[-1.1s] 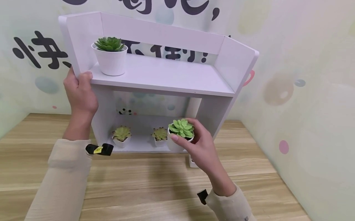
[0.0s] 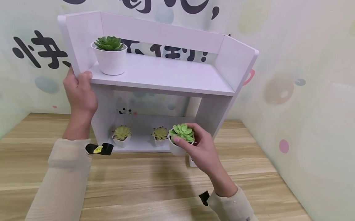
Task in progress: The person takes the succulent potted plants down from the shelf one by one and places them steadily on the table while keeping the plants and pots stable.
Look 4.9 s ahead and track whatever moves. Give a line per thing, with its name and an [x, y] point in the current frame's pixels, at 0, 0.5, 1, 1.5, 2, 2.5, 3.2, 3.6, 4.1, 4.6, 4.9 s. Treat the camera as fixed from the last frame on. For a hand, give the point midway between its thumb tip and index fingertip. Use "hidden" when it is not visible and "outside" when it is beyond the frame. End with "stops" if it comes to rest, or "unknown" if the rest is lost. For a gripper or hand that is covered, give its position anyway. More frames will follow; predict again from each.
light green succulent in round white pot: [181, 138] [179, 140] [176, 143] [176, 144] [176, 145] [174, 148] [173, 152] stops
right hand: [176, 134] [173, 137] [172, 140] [171, 142] [171, 141] [171, 145] [170, 148] [169, 149] [171, 148] stops

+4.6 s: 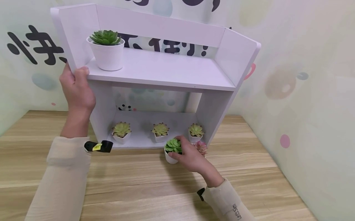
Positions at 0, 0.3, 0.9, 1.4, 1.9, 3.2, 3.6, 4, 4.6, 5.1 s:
right hand: [172, 146] [172, 146] [172, 141] [173, 137] [172, 130] [138, 73] [122, 57] [117, 50] [101, 33] [98, 37]

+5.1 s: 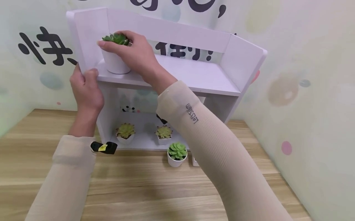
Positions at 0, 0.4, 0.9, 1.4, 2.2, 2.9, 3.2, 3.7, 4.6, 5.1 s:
dark green succulent in round white pot: [117, 54] [122, 55] [130, 58] [135, 60] [146, 64] [149, 70] [150, 72] [149, 77] [155, 100] [157, 113]
right hand: [109, 40] [113, 41] [121, 44] [129, 44] [142, 47] [144, 55] [144, 56] [142, 63] [152, 88] [153, 102]

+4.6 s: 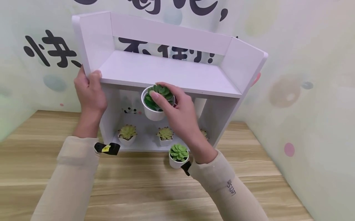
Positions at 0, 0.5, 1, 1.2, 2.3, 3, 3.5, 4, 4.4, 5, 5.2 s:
dark green succulent in round white pot: [157, 102] [159, 115] [154, 130] [154, 134] [148, 148] [149, 152] [148, 154] [148, 156] stops
right hand: [154, 90] [155, 104] [151, 119] [150, 123] [143, 141] [145, 145] [143, 148] [145, 149] [145, 150] [148, 141] [155, 137]

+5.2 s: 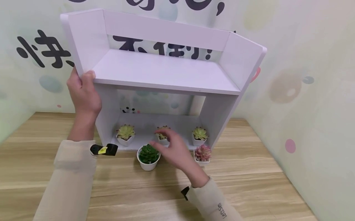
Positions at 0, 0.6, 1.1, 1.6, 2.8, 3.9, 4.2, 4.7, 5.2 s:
yellow-green succulent in small angular white pot: [199, 135] [199, 135] [199, 135] [200, 134] [198, 134] [203, 131] [211, 133] [217, 140] [220, 142]
right hand: [153, 137] [187, 126] [197, 127] [198, 132] [194, 134] [199, 129] [205, 133] [210, 140] [211, 143]

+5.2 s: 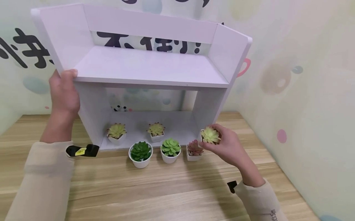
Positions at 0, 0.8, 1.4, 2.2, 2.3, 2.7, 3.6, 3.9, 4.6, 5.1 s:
yellow-green succulent in small angular white pot: [210, 137] [207, 151] [205, 163] [200, 163] [199, 163] [196, 165] stops
left hand: [75, 66] [75, 57] stops
right hand: [202, 138] [201, 155] [200, 165] [195, 165] [194, 164] [192, 167] [192, 169] [193, 170] stops

